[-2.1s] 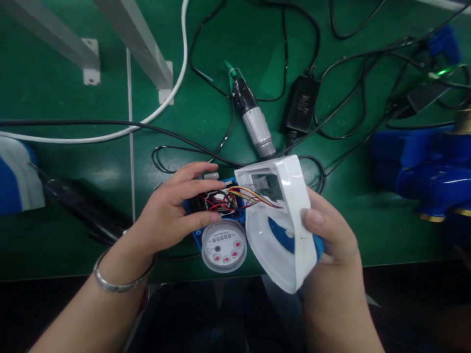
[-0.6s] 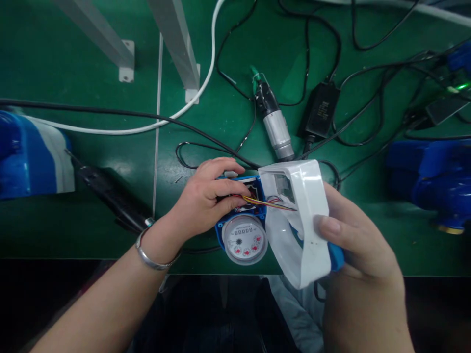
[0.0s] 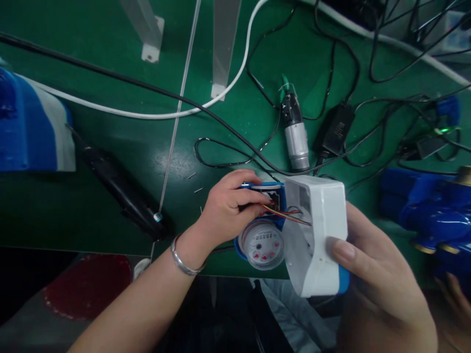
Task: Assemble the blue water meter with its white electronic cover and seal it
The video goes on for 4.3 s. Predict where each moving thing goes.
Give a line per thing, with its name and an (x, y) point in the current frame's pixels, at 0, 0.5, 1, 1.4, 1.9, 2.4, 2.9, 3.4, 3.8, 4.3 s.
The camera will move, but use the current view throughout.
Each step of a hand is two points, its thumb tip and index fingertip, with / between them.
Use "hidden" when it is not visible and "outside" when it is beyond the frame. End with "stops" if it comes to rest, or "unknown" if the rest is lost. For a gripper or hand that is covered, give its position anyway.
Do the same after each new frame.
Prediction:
blue water meter body: (261, 221) (257, 221) (245, 220) (238, 223) (239, 217) (246, 212) (246, 218) (253, 223) stops
white electronic cover with blue lid: (316, 235) (293, 234) (271, 223) (269, 227) (266, 223) (267, 213) (290, 239) (299, 241) (297, 241) (279, 236)
left hand: (265, 203)/(268, 201) (256, 198)/(264, 195) (248, 194)/(259, 193) (246, 198)/(256, 188) (243, 195)/(248, 172) (267, 220)/(242, 175) (241, 211)/(233, 176) (262, 211)/(275, 190) (254, 206)/(259, 204) (249, 203)/(257, 201)
right hand: (330, 233)/(316, 185) (286, 232)/(305, 190) (258, 229)/(295, 188) (254, 230)/(293, 191) (249, 224)/(293, 190) (250, 221)/(291, 189) (288, 236)/(304, 193) (305, 237)/(308, 193) (304, 237)/(308, 193) (272, 238)/(302, 195)

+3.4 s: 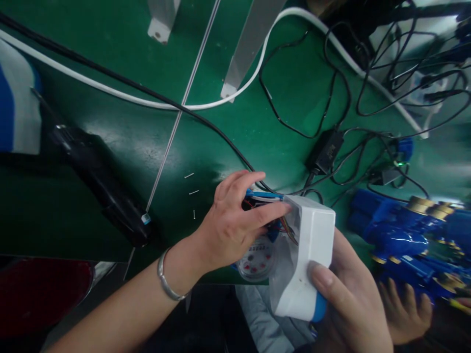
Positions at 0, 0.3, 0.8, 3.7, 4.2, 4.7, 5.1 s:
blue water meter body: (258, 235) (258, 232) (255, 233) (270, 237) (269, 237) (263, 236) (256, 231)
white electronic cover with blue lid: (303, 258) (302, 257) (282, 250) (311, 249) (310, 247) (294, 244) (283, 242)
left hand: (266, 223)/(284, 205) (259, 218)/(265, 216) (253, 213)/(262, 213) (272, 229)/(280, 204) (276, 224)/(271, 218) (265, 214)/(270, 217) (256, 221)/(268, 211)
right hand: (313, 256)/(312, 210) (311, 255)/(312, 210) (277, 252)/(303, 211) (310, 243)/(313, 209) (309, 247)/(315, 212) unknown

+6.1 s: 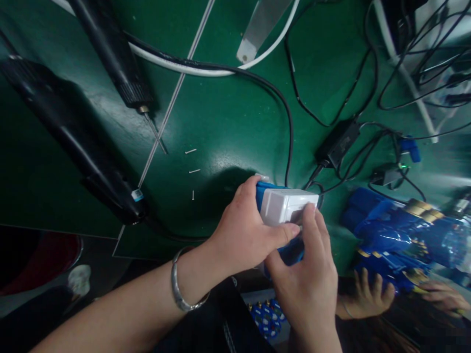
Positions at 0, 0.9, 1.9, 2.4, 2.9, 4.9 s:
blue water meter body: (266, 211) (262, 214) (261, 226) (254, 229) (255, 225) (279, 252)
white electronic cover with blue lid: (288, 220) (284, 224) (282, 231) (278, 233) (273, 234) (276, 315)
left hand: (294, 226)/(264, 178) (286, 227)/(265, 181) (279, 230)/(263, 178) (284, 233)/(269, 198) unknown
right hand: (273, 233)/(309, 204) (263, 237)/(305, 206) (309, 241)/(281, 218) (297, 240)/(271, 226) (295, 248)/(269, 229) outside/(317, 241)

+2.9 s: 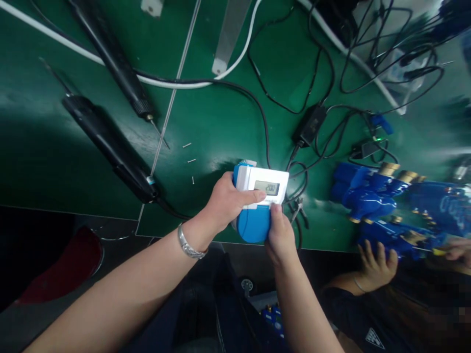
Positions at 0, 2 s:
white electronic cover with blue lid: (260, 201) (253, 230)
right hand: (276, 205)/(259, 200) (271, 241)/(281, 186)

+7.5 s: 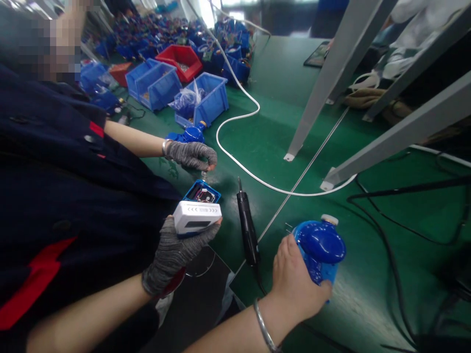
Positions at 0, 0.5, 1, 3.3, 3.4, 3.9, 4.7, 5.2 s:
blue water meter body: (318, 255) (316, 252) (317, 255) (316, 259) (317, 259) (337, 275) (338, 279) (345, 286)
white electronic cover with blue lid: hidden hidden hidden hidden hidden (302, 259) (362, 299) (385, 307)
black electric screwdriver: hidden hidden outside (386, 248) stops
left hand: (323, 280)/(300, 231) (326, 290)/(291, 235) (325, 287)/(291, 236) (329, 294)/(291, 238) (330, 294)/(291, 239) (314, 309)/(332, 287) (368, 285)/(352, 266) (331, 262)/(322, 254)

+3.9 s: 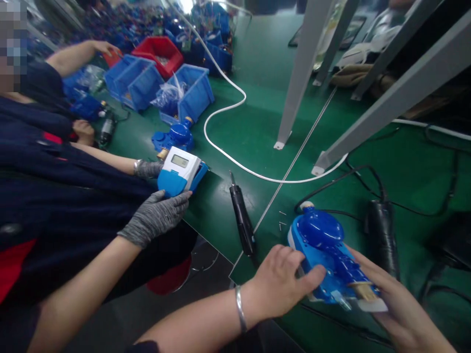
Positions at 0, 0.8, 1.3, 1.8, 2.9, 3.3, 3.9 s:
blue water meter body: (327, 257) (328, 261) (336, 266) (339, 267) (339, 268) (333, 264) (322, 252)
white electronic cover with blue lid: (294, 245) (351, 277) (372, 283) (396, 287) (393, 284) (370, 280) (352, 261)
left hand: (307, 291)/(322, 269) (355, 264)/(342, 247) (321, 245)/(314, 238) (348, 263)/(345, 232) (337, 249)/(344, 247) (332, 244)/(339, 245) (337, 252)/(314, 224)
right hand: (351, 259)/(335, 243) (371, 290)/(373, 266) (360, 289)/(384, 252) (401, 296)/(391, 255) (391, 291)/(391, 257) (361, 290)/(387, 256) (339, 277)/(374, 251)

